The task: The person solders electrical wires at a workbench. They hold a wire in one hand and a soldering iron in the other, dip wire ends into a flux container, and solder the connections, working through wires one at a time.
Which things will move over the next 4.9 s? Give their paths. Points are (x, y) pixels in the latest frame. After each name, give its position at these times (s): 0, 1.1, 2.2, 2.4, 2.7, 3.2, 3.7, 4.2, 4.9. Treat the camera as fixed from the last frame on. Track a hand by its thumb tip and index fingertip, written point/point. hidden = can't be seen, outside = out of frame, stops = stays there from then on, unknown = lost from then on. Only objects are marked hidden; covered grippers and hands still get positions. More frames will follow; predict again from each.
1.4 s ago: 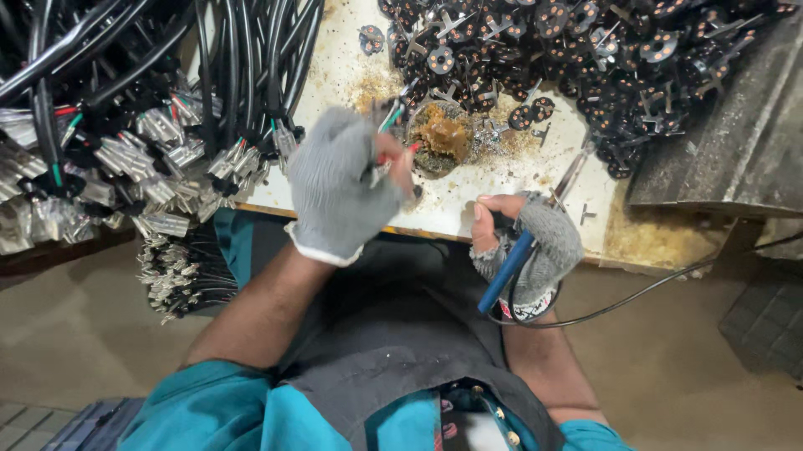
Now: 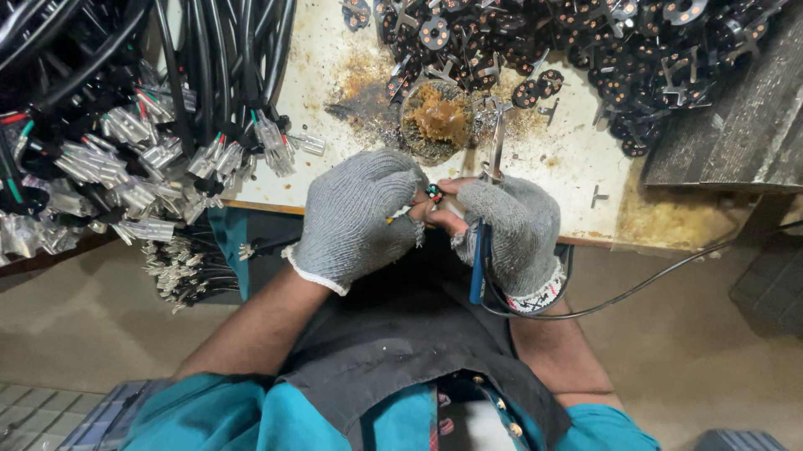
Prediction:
blue-handled soldering iron: (484, 225) (495, 270) (488, 274) (496, 274) (499, 274) (481, 280) (483, 282) (586, 219) (514, 227)
round black contact disc: (548, 84) (548, 84) (548, 84) (548, 84) (548, 84) (548, 84) (548, 84) (548, 84) (465, 213)
left hand: (412, 219)/(413, 203) (424, 218)/(418, 195) (429, 210)/(423, 192) (430, 207)/(424, 193) (429, 205)/(421, 191) (431, 214)/(423, 193) (426, 214)/(423, 197) (425, 201)/(424, 191) (428, 203)/(427, 189)
right hand: (432, 212)/(446, 188) (467, 263)/(476, 242) (462, 259)/(463, 244) (472, 260)/(476, 242) (472, 262)/(477, 242) (460, 253)/(471, 253) (459, 274)/(459, 260) (534, 196)/(572, 183) (475, 211)/(493, 199)

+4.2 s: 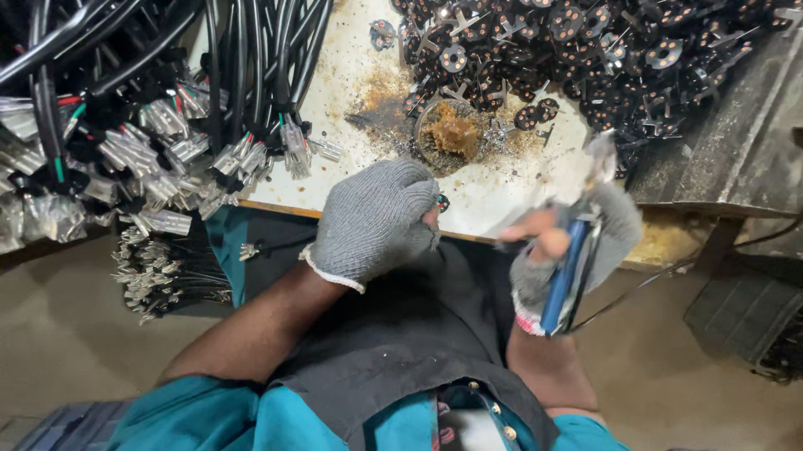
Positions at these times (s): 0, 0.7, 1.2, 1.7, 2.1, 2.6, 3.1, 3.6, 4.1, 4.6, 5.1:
blue-handled soldering iron: (578, 231) (511, 238) (491, 219) (501, 225) (507, 239) (524, 244) (497, 229) (500, 234) (502, 270) (514, 268) (529, 261)
black cable with red and green wires: (437, 207) (440, 205) (440, 206) (435, 207) (438, 201) (406, 230) hidden hidden hidden hidden hidden
black cable with red and green wires: hidden hidden hidden hidden hidden hidden hidden outside (413, 258) (432, 253) (423, 266)
round black contact disc: (546, 109) (467, 223) (482, 183) (475, 173) (478, 192) stops
left hand: (429, 211)/(429, 201) (432, 213)/(432, 199) (431, 219)/(428, 204) (423, 215)/(422, 205) (435, 214)/(424, 205) (377, 257)/(394, 205) unknown
right hand: (533, 209)/(565, 198) (475, 222)/(492, 212) (448, 218)/(472, 217) (478, 195)/(479, 204) (454, 225)/(467, 190) (479, 218)/(484, 192) (474, 192)/(473, 186) (453, 210)/(471, 183) (449, 257)/(449, 250) (453, 258)/(449, 248) (454, 262)/(456, 256)

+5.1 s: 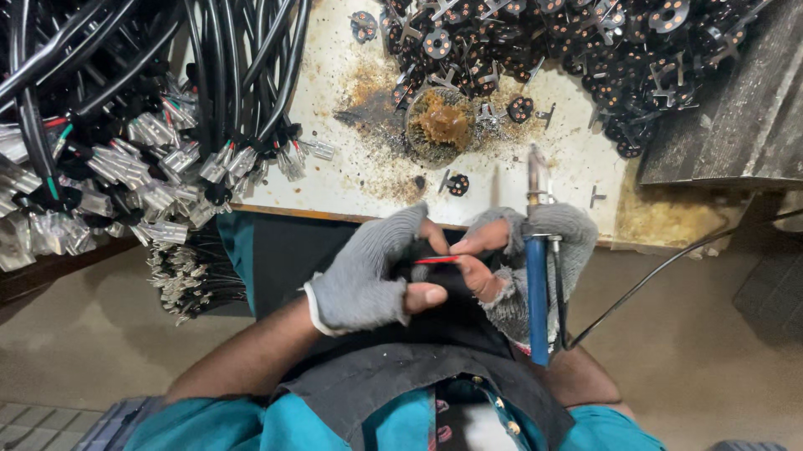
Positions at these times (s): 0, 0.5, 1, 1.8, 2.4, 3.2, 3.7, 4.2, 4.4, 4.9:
blue-handled soldering iron: (536, 251) (538, 257) (537, 245) (529, 214) (497, 224) (503, 277) (484, 286) (499, 283) (488, 289) (485, 287)
black cable with red and green wires: (424, 261) (425, 235) (427, 250) (377, 160) (380, 164) (441, 209) stops
left hand: (438, 280)/(429, 266) (436, 252)/(437, 237) (437, 257)/(432, 242) (409, 167)/(389, 165) (411, 169)/(399, 164) (437, 223)/(424, 205) (439, 219)/(426, 202) stops
right hand: (457, 256)/(459, 248) (461, 245)/(470, 236) (463, 249)/(466, 242) (473, 193)/(488, 179) (440, 220)/(464, 193) (473, 263)/(476, 243) (463, 256)/(470, 277) (469, 260)/(471, 257) (460, 259)/(472, 282) (467, 256)/(470, 275)

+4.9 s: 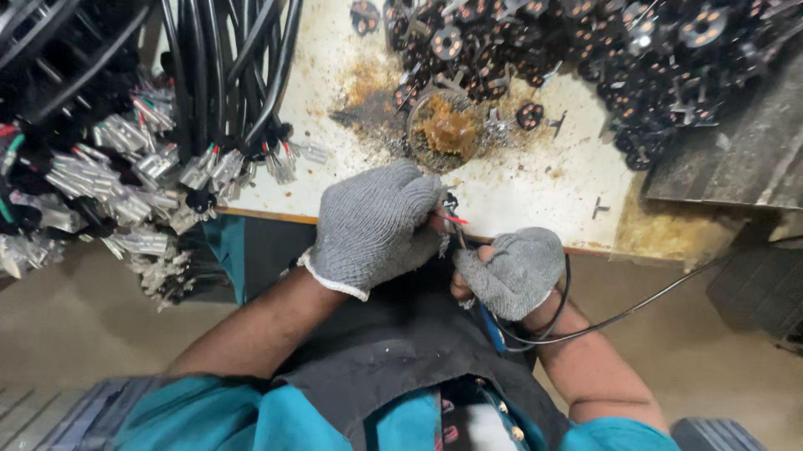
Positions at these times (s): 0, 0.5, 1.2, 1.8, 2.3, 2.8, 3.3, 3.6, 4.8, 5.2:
blue-handled soldering iron: (479, 291) (513, 237) (529, 257) (529, 250) (528, 246) (516, 263) (534, 249) (532, 252) (490, 233) (488, 227)
black cable with red and green wires: (443, 215) (439, 212) (441, 215) (435, 234) (435, 232) (414, 237) (383, 146) (384, 148) (423, 204) (426, 199)
round black contact disc: (449, 202) (449, 204) (448, 209) (443, 208) (444, 212) (434, 215) (404, 101) (405, 99) (439, 199) (441, 196)
left hand: (439, 224)/(429, 209) (437, 214)/(430, 204) (442, 231)/(435, 204) (430, 245)/(429, 237) (428, 249)/(425, 239) (434, 252)/(420, 244) (408, 153)/(387, 150) (416, 149)/(393, 150) (420, 218)/(414, 203) (423, 210)/(421, 200)
right hand: (462, 259)/(464, 277) (478, 231)/(503, 193) (457, 232)/(463, 226) (456, 242)/(464, 232) (453, 236)/(461, 233) (450, 245)/(455, 241) (474, 206)/(483, 201) (476, 214)/(483, 212) (450, 212)/(452, 196) (447, 218)/(451, 194)

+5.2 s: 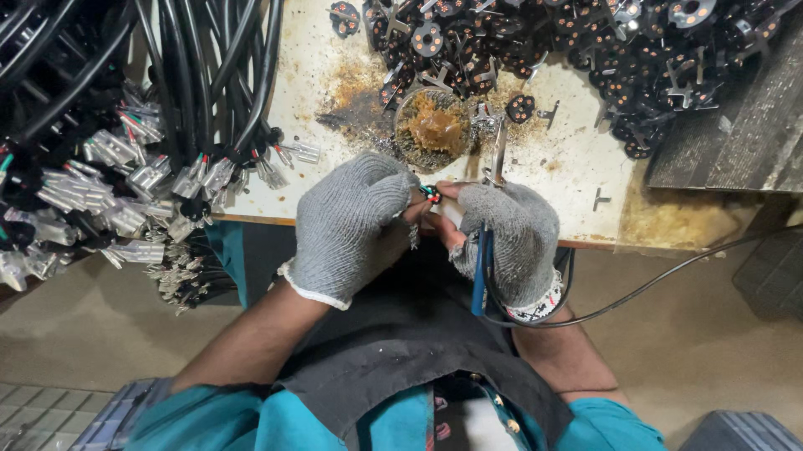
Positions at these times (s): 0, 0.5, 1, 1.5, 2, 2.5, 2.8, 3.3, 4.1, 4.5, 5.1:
blue-handled soldering iron: (486, 223) (485, 225) (486, 227) (497, 274) (483, 282) (490, 281) (479, 283) (480, 285) (597, 145) (595, 95) (488, 243)
right hand: (444, 216)/(446, 192) (433, 214)/(445, 189) (432, 222)/(446, 192) (468, 255)/(472, 241) (453, 268)/(452, 263) (462, 257)/(466, 257) (449, 258)/(465, 282) (456, 265)/(466, 278) (539, 120)/(600, 97) (547, 64)/(581, 41) (461, 200)/(468, 191)

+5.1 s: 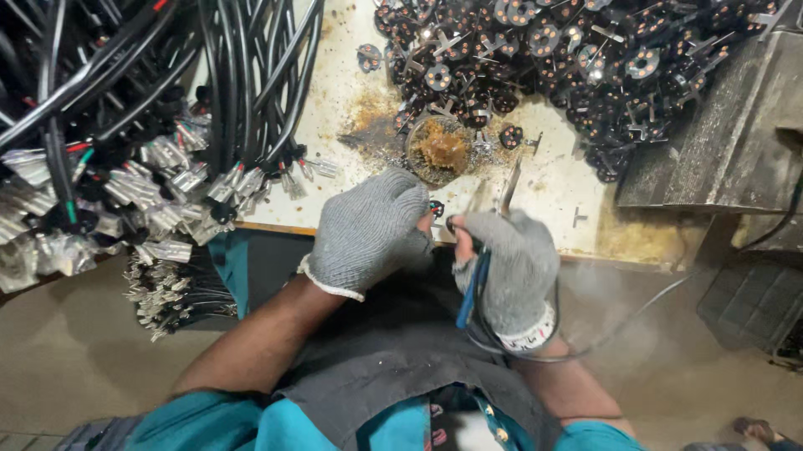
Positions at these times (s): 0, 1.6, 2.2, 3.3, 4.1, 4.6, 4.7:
blue-handled soldering iron: (486, 251) (498, 238) (496, 242) (521, 268) (519, 279) (527, 288) (534, 288)
black cable with red and green wires: hidden hidden (253, 40) (432, 269) (427, 257) (423, 263) (423, 266)
round black contact disc: (452, 224) (465, 205) (444, 216) stops
right hand: (461, 214)/(468, 205) (471, 219)/(471, 210) (443, 226)/(465, 203) (444, 278)/(456, 265) (447, 271)/(452, 264) (451, 282)/(457, 279) (462, 278)/(468, 274)

